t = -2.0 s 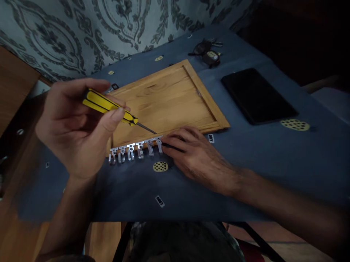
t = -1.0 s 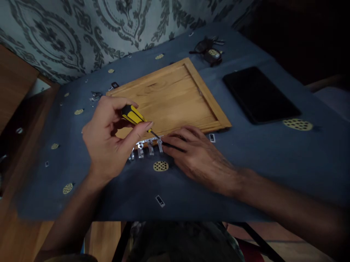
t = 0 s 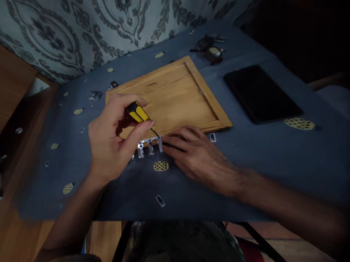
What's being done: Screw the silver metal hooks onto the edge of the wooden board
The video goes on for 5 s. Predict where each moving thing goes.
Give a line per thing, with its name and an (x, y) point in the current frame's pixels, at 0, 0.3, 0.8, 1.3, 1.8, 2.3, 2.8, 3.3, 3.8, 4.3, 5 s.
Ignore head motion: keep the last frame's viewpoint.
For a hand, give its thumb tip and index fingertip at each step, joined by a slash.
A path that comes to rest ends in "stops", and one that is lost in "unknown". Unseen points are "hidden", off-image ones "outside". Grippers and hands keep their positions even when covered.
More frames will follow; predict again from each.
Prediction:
yellow and black screwdriver: (144, 119) (145, 121) (144, 120) (139, 120) (141, 122) (141, 119) (142, 119) (123, 110) (137, 119) (142, 120) (141, 119)
left hand: (154, 120)/(151, 106) (157, 122)/(150, 111) (152, 124)/(154, 103) (149, 119)/(142, 106) (153, 123)/(140, 115) (154, 121)/(145, 107) (149, 126)/(151, 105) (134, 112)/(128, 86) (147, 121)/(144, 103) (150, 125)/(148, 106) (148, 122)/(147, 102)

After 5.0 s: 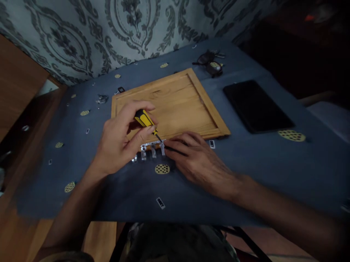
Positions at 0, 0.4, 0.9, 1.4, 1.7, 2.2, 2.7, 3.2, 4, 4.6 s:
yellow and black screwdriver: (148, 123) (137, 116) (139, 133) stops
left hand: (155, 127)/(156, 108) (147, 113)/(132, 106) (134, 118)/(135, 117) (164, 157)/(158, 144) (165, 156)/(158, 146) (165, 157)/(159, 145) (165, 156)/(159, 146) (163, 156)/(161, 144) (98, 109)/(95, 106) (103, 112)/(99, 109)
right hand: (173, 155)/(161, 154) (173, 155)/(161, 155) (174, 155)/(163, 156) (172, 154)/(161, 154) (172, 155)/(162, 154) (178, 151)/(163, 148) (177, 152)/(161, 151) (175, 153)/(162, 150) (180, 151)/(157, 149) (180, 152)/(159, 149)

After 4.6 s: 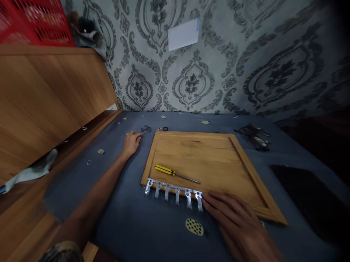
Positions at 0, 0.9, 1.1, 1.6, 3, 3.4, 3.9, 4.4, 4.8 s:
left hand: (143, 138)/(140, 134) (142, 135)/(142, 135) (155, 140)/(155, 140) (201, 190)/(197, 193) (204, 193)/(195, 195) (203, 194)/(196, 196) (204, 195)/(198, 197) (202, 194)/(197, 195) (204, 190)/(197, 190)
right hand: (218, 216)/(195, 201) (214, 214)/(197, 202) (214, 214)/(198, 203) (215, 213)/(199, 202) (215, 214)/(199, 205) stops

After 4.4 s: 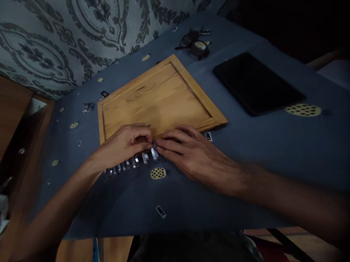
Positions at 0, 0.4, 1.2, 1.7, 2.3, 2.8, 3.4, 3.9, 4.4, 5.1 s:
left hand: (153, 144)/(150, 147) (148, 140)/(147, 143) (156, 154)/(154, 145) (156, 159)/(155, 148) stops

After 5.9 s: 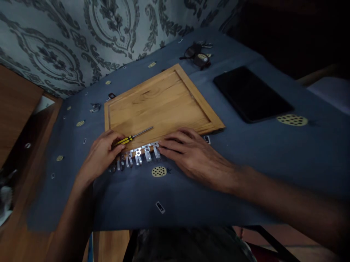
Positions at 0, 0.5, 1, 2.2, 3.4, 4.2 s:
yellow and black screwdriver: (132, 138) (114, 137) (114, 135) (124, 137) (127, 137) (129, 139)
left hand: (125, 143)/(125, 142) (109, 137)/(103, 133) (96, 125)/(95, 119) (110, 127)/(110, 119) (112, 130)/(111, 117) (122, 134)/(110, 115)

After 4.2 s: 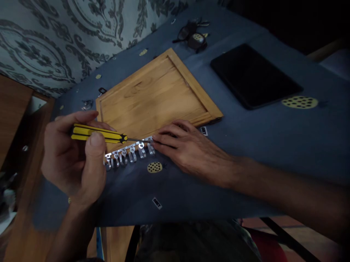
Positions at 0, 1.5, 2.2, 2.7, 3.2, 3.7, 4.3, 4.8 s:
yellow and black screwdriver: (110, 137) hidden (115, 129) (111, 133) (111, 133) (112, 130) stops
right hand: (164, 151)/(152, 148) (163, 152)/(151, 150) (164, 152)/(151, 149) (167, 148)/(147, 144) (168, 147)/(145, 144) (167, 145)/(146, 146) (163, 142)/(144, 143) (158, 142)/(145, 143)

